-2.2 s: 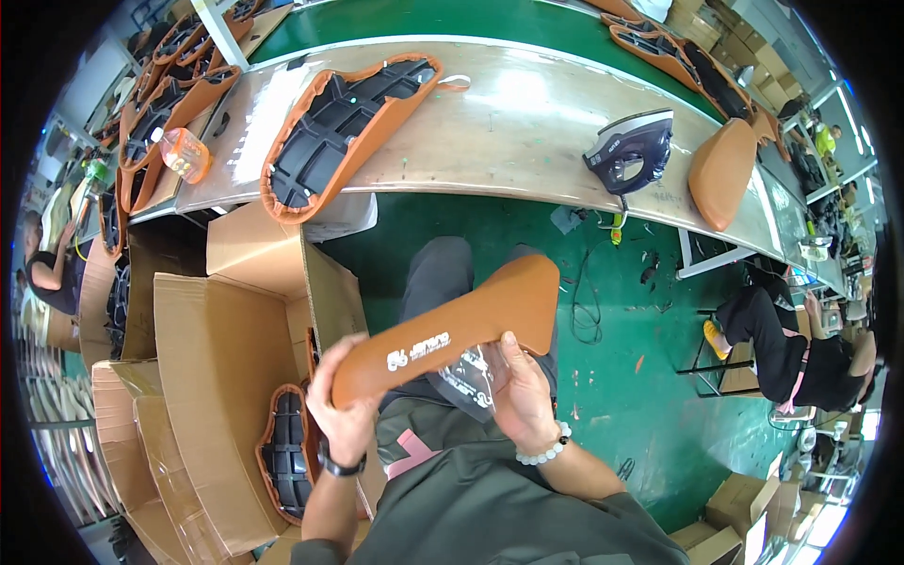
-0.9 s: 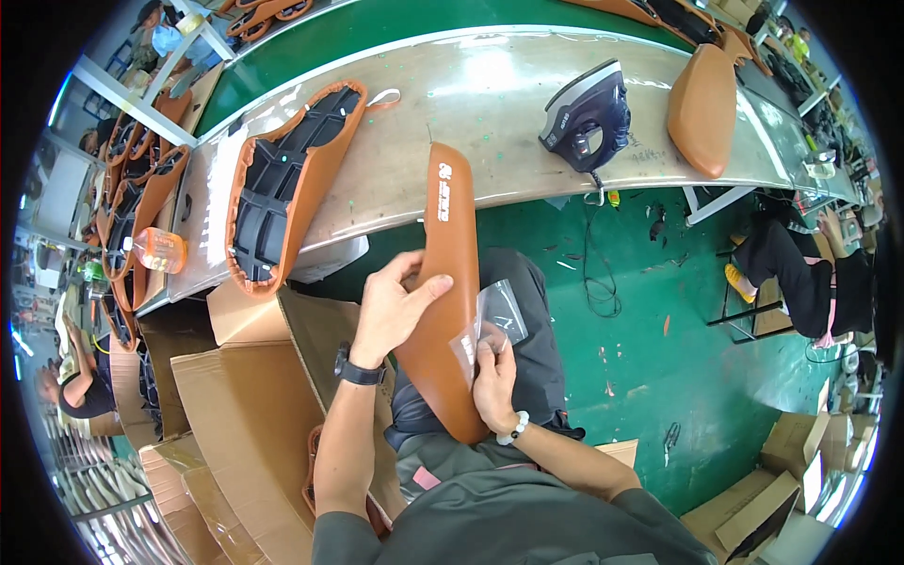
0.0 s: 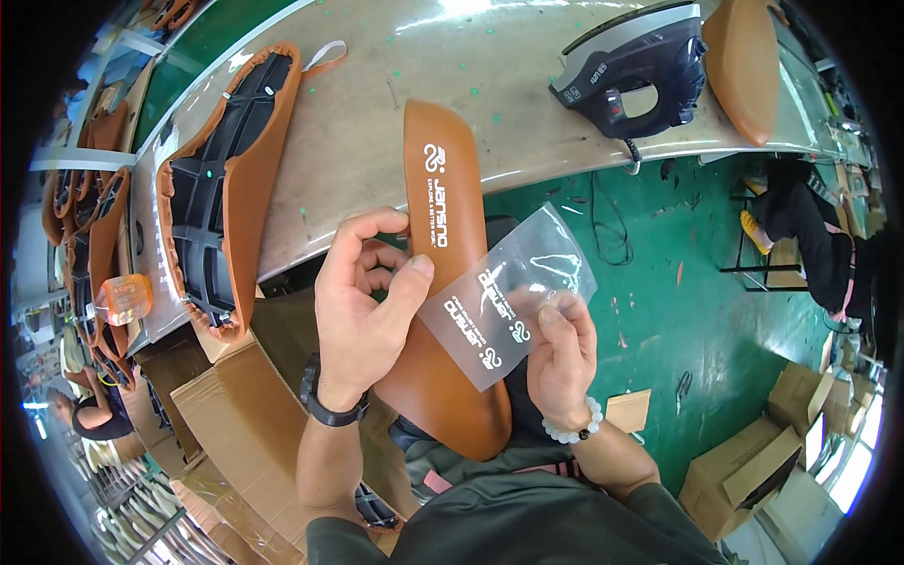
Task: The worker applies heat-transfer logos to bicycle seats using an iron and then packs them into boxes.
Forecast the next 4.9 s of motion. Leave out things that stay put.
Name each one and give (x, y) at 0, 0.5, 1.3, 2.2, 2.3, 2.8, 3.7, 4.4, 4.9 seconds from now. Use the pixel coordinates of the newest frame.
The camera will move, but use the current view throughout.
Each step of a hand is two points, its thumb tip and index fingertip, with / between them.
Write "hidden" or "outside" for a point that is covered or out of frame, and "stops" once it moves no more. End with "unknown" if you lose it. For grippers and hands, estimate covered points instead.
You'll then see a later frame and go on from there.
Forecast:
clear logo transfer film: (506, 294) (503, 296) (515, 298) (498, 418) (509, 439) (487, 407) (459, 343) (484, 367) (489, 421)
left hand: (424, 263)/(404, 222) (423, 242)/(404, 212) (380, 334)/(328, 254) (445, 454)/(461, 428) (448, 483)/(471, 461) (456, 443)/(434, 371) (450, 388)/(451, 395) (472, 411)/(462, 398) (445, 403)/(454, 377)
right hand: (551, 313)/(539, 306) (541, 314)/(534, 308) (556, 322)/(549, 314) (511, 475)/(506, 447) (496, 447)/(491, 413) (538, 395)/(546, 375) (532, 356)/(530, 352) (528, 384)/(589, 273) (486, 401)/(488, 386)

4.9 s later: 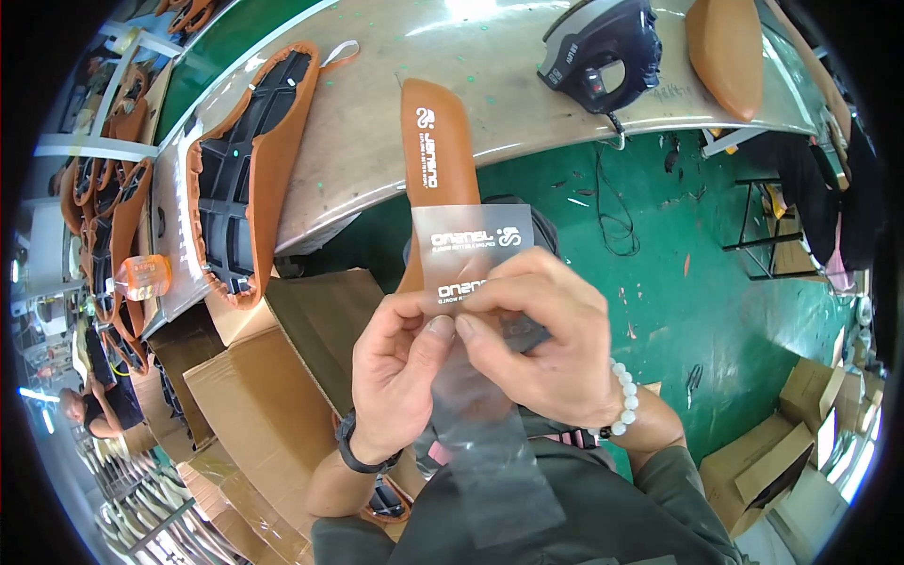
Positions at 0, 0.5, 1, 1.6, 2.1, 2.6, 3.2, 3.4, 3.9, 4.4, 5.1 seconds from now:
clear logo transfer film: (477, 339) (458, 330) (464, 340) (469, 340) (468, 342) (468, 341) (464, 352) (469, 351) (466, 350) (462, 350) (206, 301)
left hand: (438, 324)/(446, 300) (440, 329)/(450, 311) (452, 337)/(452, 324) (459, 339)/(460, 331) (452, 343)/(454, 331) (453, 340)/(455, 330) (461, 351)/(458, 345) (463, 351)/(460, 345) (455, 352)/(453, 347) (445, 346)/(444, 344) (147, 303)/(134, 292)
right hand: (473, 316)/(472, 295) (471, 323)/(468, 307) (473, 327)/(470, 315) (482, 331)/(474, 320) (478, 336)/(469, 318) (480, 332)/(473, 312) (478, 342)/(477, 337) (479, 342)/(478, 337) (470, 341)/(467, 330) (483, 325)/(469, 319) (471, 301)/(475, 278)

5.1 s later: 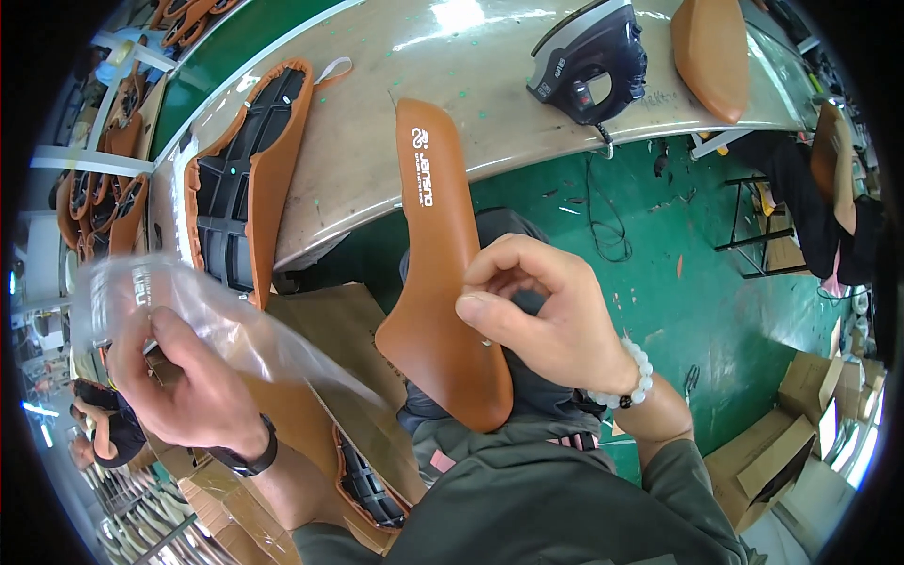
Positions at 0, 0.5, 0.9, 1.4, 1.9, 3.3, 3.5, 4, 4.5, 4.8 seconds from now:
brown bicycle seat with white logo: (442, 268) (442, 268) (444, 248) (442, 241) (441, 240) (449, 245) stops
clear logo transfer film: (212, 318) (373, 175) (420, 171) (415, 165) (414, 165) stops
dark blue clothes iron: (590, 64) (590, 64) (590, 64) (590, 64) (590, 64) (565, 200) (557, 201) (551, 199) (553, 199) (565, 199)
left hand: (154, 321)/(141, 309) (400, 268)/(402, 221) (416, 230)/(423, 181) (410, 222)/(425, 173) (412, 222)/(424, 172) (423, 229)/(432, 173) stops
right hand: (470, 313)/(472, 291) (451, 217)/(453, 223) (455, 203)/(456, 214) (453, 201)/(453, 210) (453, 198)/(455, 210) (575, 275)/(600, 178) (556, 282)/(591, 185) (542, 279)/(582, 185) (545, 278)/(583, 187) (561, 273)/(591, 185)

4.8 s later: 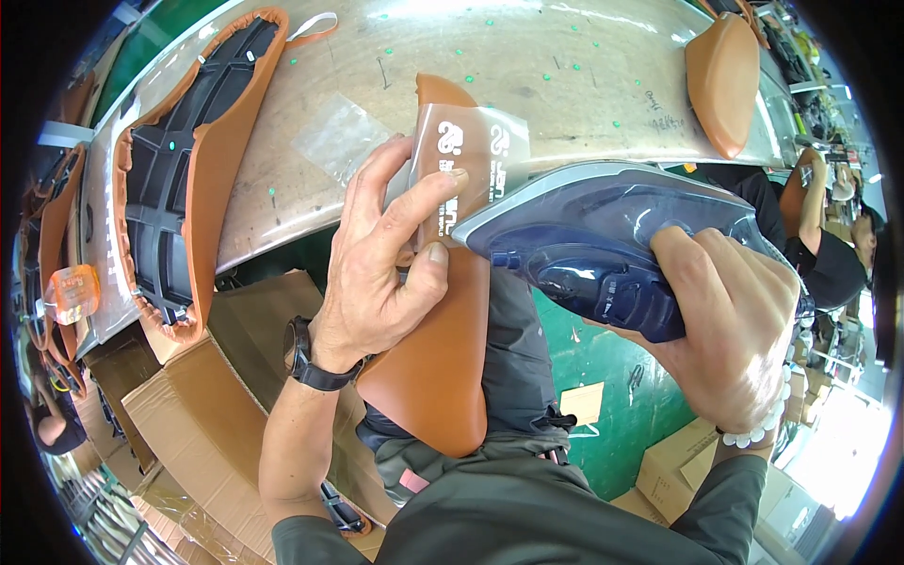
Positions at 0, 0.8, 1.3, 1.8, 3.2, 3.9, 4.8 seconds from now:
brown bicycle seat with white logo: (456, 271) (454, 282) (454, 282) (454, 282) (454, 282) (401, 286) (274, 512)
clear logo transfer film: (422, 155) (458, 196) (390, 235) (372, 227) (398, 383) (368, 434) (381, 507)
dark blue clothes iron: (617, 247) (694, 171) (657, 182) (626, 247) (635, 62) (629, 67) (629, 67)
left hand: (426, 254)/(451, 182) (413, 232)/(446, 194) (356, 249)/(312, 205) (329, 218)/(280, 169) (461, 462)/(479, 488) (347, 400)/(337, 354) (280, 433)/(292, 398)
right hand: (604, 332)/(667, 250) (689, 223)/(743, 178) (657, 243)/(715, 179) (613, 319)/(677, 243) (636, 57)/(653, 80) (453, 291)/(423, 279) (446, 530)/(471, 521)

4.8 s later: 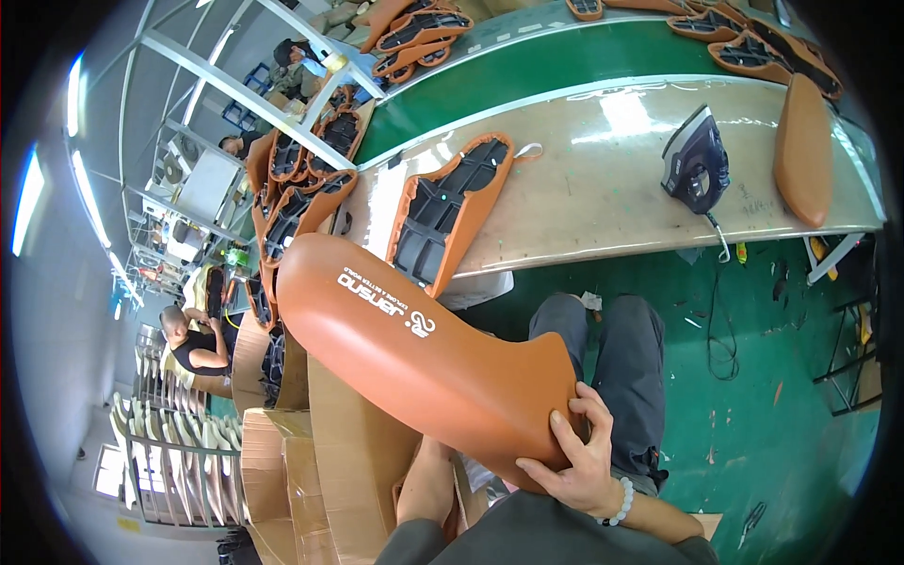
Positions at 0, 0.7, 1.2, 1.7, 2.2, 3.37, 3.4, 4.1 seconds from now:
brown bicycle seat with white logo: (431, 367) (317, 403) (442, 497) (469, 502) (476, 490) (480, 477) stops
clear logo transfer film: (477, 477) (317, 490) outside (463, 558) hidden (480, 395) (481, 392) (475, 374)
brown bicycle seat with black base: hidden (456, 409) (456, 409) (456, 409) (456, 409) (488, 395) (482, 397) (415, 387)
left hand: (445, 381)/(466, 366) (305, 463)/(298, 455) (451, 510)/(447, 520) (491, 505)/(489, 515) (492, 496)/(499, 505) (475, 432)/(472, 435) (468, 430)/(463, 432) (407, 372)/(412, 364)
right hand: (522, 461)/(545, 419) (493, 411)/(486, 391) (506, 416)/(504, 401) (505, 428)/(505, 414) (516, 427)/(517, 413) (517, 376)/(518, 379) (518, 373)/(519, 377) (516, 383)/(517, 386)

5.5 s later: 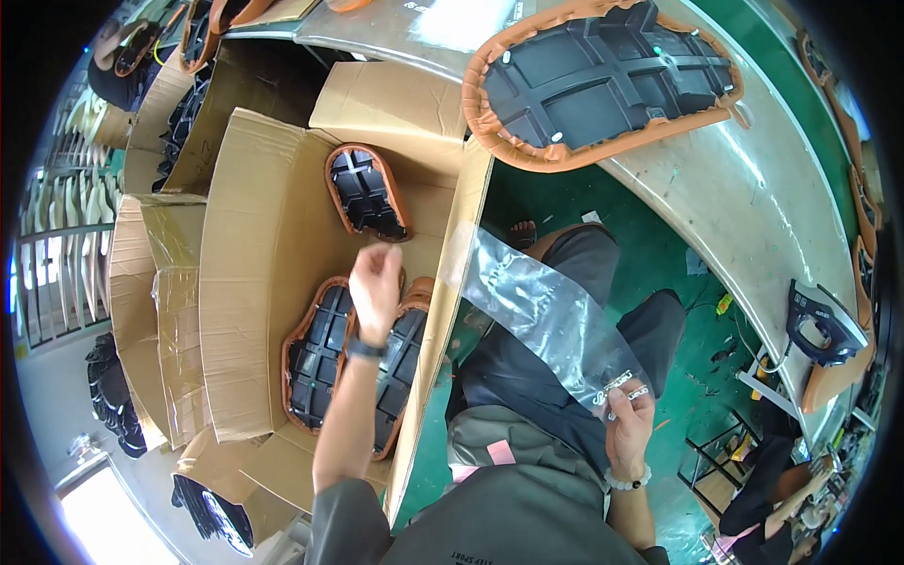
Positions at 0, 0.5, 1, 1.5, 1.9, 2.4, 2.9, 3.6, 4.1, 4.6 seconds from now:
clear logo transfer film: (548, 319) (532, 365) (531, 317) (552, 307) (600, 381) (646, 376) (680, 375) (701, 403) (714, 421) (668, 408)
plain brown bicycle seat with black base: (600, 85) (600, 85) (600, 85) (600, 85) (600, 85) (600, 85) (635, 68) (654, 272) (660, 335) (695, 351)
left hand: (394, 250)/(390, 250) (405, 214)/(388, 223) (400, 231)/(385, 235) (537, 393)/(539, 390) (580, 314)/(591, 307) (638, 313)/(629, 298) (575, 162)/(575, 117) (480, 306)/(506, 300) (612, 320)/(618, 321) (644, 305)/(665, 332)
right hand: (614, 391)/(612, 393) (617, 385)/(619, 389) (611, 371)/(610, 375) (608, 397)/(596, 400) (629, 444)/(617, 418) (655, 377)/(643, 375) (707, 364)/(696, 362) (704, 333)/(695, 323) (706, 405)/(697, 390) (651, 467)/(662, 463)

